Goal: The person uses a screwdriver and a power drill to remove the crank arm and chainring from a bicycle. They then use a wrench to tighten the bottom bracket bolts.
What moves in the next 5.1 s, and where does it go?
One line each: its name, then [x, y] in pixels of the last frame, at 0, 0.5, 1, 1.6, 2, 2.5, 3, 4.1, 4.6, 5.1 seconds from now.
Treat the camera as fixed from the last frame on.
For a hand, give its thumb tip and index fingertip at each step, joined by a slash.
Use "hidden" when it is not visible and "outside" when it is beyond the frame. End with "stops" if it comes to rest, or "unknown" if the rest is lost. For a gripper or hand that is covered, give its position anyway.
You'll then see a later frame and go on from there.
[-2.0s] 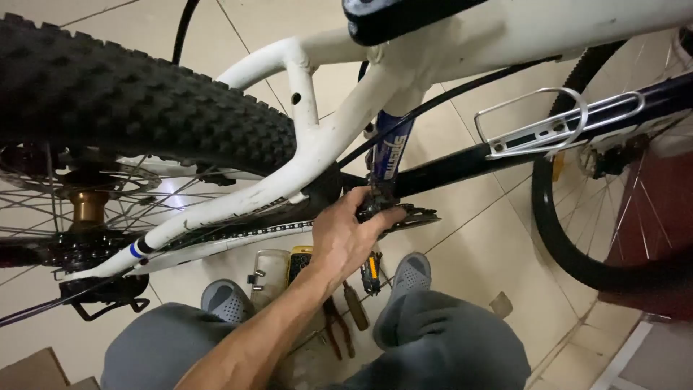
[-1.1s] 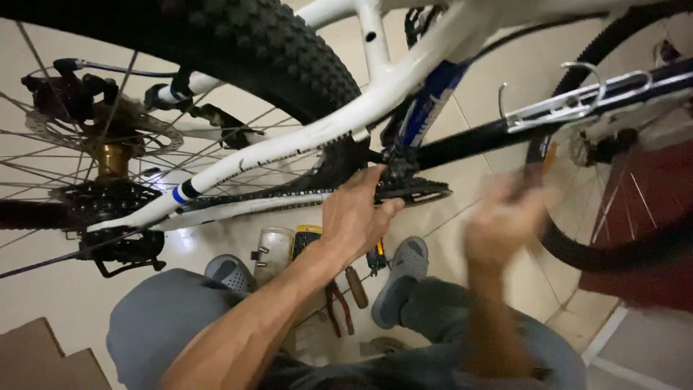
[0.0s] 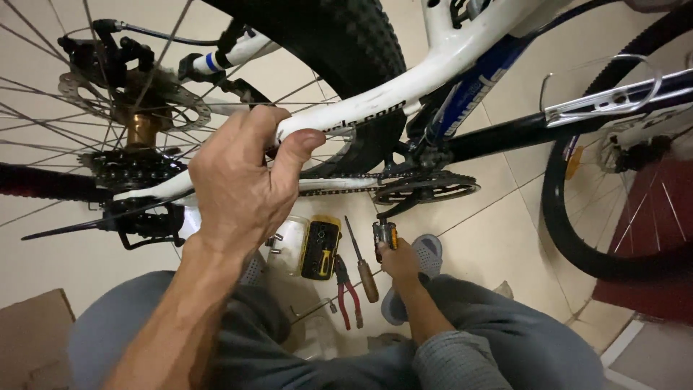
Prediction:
white and blue bicycle: [442, 128] [432, 142] [432, 147] [425, 149] [421, 150] [424, 137] [430, 154] [445, 137] stops
crank arm with orange-reflector pedal: [384, 236] [333, 245] [537, 226] [373, 242] [464, 225] [350, 239] [352, 249] [363, 266] stops
wooden-handled screwdriver: [362, 264] [362, 264] [362, 264] [362, 264] [362, 264] [362, 264] [362, 264] [408, 243] [460, 257] [594, 184]
left hand: [312, 135]/[287, 127] [316, 131]/[289, 135] [315, 130]/[298, 127] [311, 130]/[297, 128] [308, 134]/[295, 127] [307, 134]/[294, 125] [305, 133]/[298, 128] [425, 204]/[401, 164] [441, 175]/[416, 154] [445, 170]/[426, 163]
right hand: [381, 242]/[388, 249] [331, 258]/[331, 253] [531, 241]/[543, 233] [359, 231]/[359, 216] [468, 234]/[473, 232] [344, 248]/[356, 243] [347, 270]/[357, 243] [412, 248]/[423, 241] [471, 264]/[494, 262] [671, 218]/[692, 183]

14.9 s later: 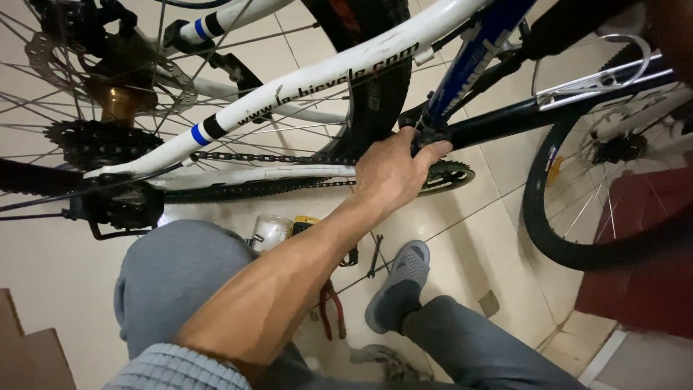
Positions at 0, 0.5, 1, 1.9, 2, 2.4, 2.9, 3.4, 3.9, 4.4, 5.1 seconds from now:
wooden-handled screwdriver: hidden hidden [552, 248] [372, 264] [375, 262] [374, 230] [374, 230] [374, 230] [374, 230] [374, 230] hidden
left hand: [446, 142]/[419, 138] [454, 140]/[422, 143] [465, 144]/[429, 157] [457, 141]/[418, 154] [454, 141]/[416, 155] [464, 143]/[424, 155] [460, 138]/[428, 166] [457, 137]/[423, 172] [474, 145]/[429, 168] [474, 144]/[431, 174] [475, 152]/[426, 161]

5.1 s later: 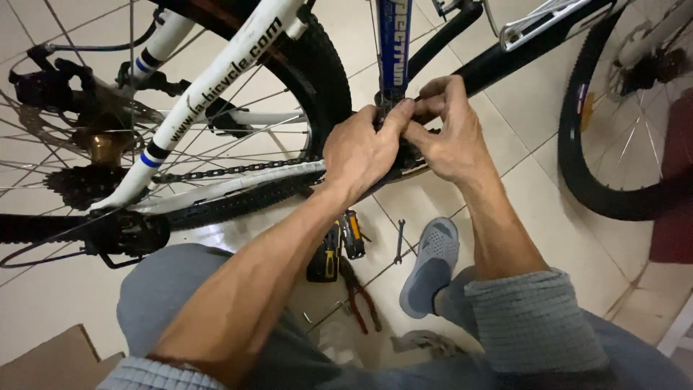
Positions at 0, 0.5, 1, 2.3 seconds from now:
left hand: [411, 103]/[387, 127] [404, 101]/[384, 139] [402, 90]/[386, 122] [398, 98]/[387, 132]
right hand: [399, 121]/[421, 94] [378, 225]/[380, 226] [360, 193]/[359, 193] [610, 27]/[631, 22]

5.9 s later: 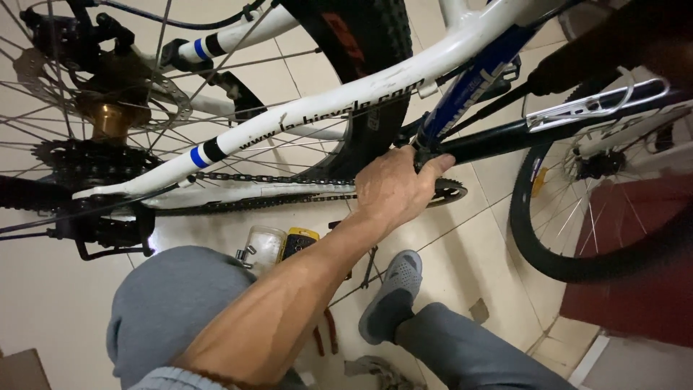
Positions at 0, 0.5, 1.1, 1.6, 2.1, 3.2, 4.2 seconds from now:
white and blue bicycle: [435, 125] [435, 125] [435, 125] [435, 125] [435, 125] [430, 134] [452, 147]
crank arm with orange-reflector pedal: [342, 275] [342, 275] [342, 275] [342, 275] [337, 248] [336, 251] [357, 267]
wooden-handled screwdriver: hidden hidden [486, 271] [370, 294] stops
left hand: [447, 156]/[418, 168] [446, 157]/[416, 166] [441, 181]/[414, 174] [418, 206]/[397, 174] [383, 222]/[360, 215] [367, 215]/[366, 221] [343, 168]/[290, 170]

